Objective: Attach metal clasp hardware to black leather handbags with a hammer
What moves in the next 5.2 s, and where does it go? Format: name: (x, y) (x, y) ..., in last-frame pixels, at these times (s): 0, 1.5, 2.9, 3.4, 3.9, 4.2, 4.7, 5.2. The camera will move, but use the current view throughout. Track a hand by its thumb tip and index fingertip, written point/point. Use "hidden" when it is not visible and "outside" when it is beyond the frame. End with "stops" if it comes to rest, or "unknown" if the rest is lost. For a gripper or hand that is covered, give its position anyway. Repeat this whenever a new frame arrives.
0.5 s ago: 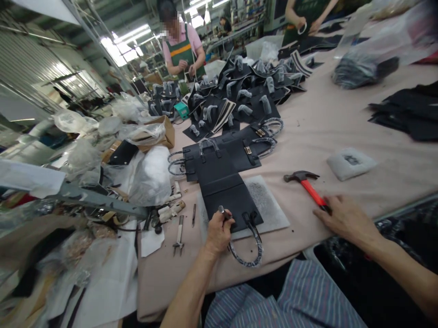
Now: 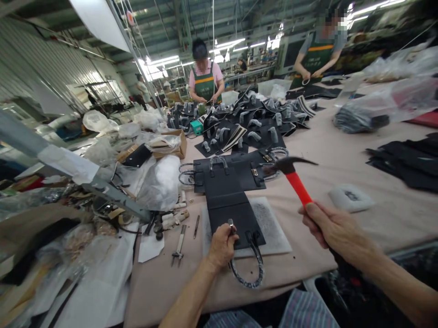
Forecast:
red and black claw hammer: hidden (306, 212) (314, 223) (314, 223) (314, 223) (314, 223) (313, 223) (308, 201)
thick silver metal punch: (231, 224) (231, 225) (221, 227) (224, 229) (227, 229) (232, 228) (237, 225) (238, 223)
left hand: (232, 236)/(236, 234) (234, 235)/(237, 230) (230, 231)/(229, 228) (233, 234)/(233, 230) (235, 233)/(237, 230) (237, 233)/(241, 230) stops

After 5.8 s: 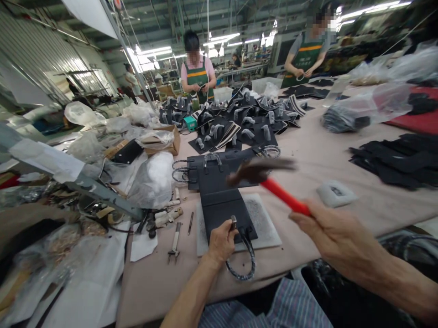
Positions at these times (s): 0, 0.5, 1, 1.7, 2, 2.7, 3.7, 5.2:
red and black claw hammer: (289, 199) (296, 215) (303, 221) stops
thick silver metal punch: (234, 221) (233, 223) (234, 223) (183, 226) (185, 216) (188, 215) stops
thin dark metal punch: (190, 222) (190, 222) (190, 222) (190, 222) (190, 222) (193, 219) (221, 228) (226, 231)
left hand: (233, 232)/(237, 230) (233, 232)/(236, 230) (237, 231)/(238, 229) (176, 232)/(179, 239) (183, 221)/(184, 223) (194, 226)/(192, 228) (226, 227)/(229, 229) (229, 229)/(233, 232)
right hand: (293, 220)/(300, 230) (301, 223)/(311, 237) (243, 238)/(236, 222) (242, 241)/(234, 224) (241, 241)/(234, 224) (241, 241)/(234, 224) (242, 242)/(235, 223) (273, 217)/(272, 206)

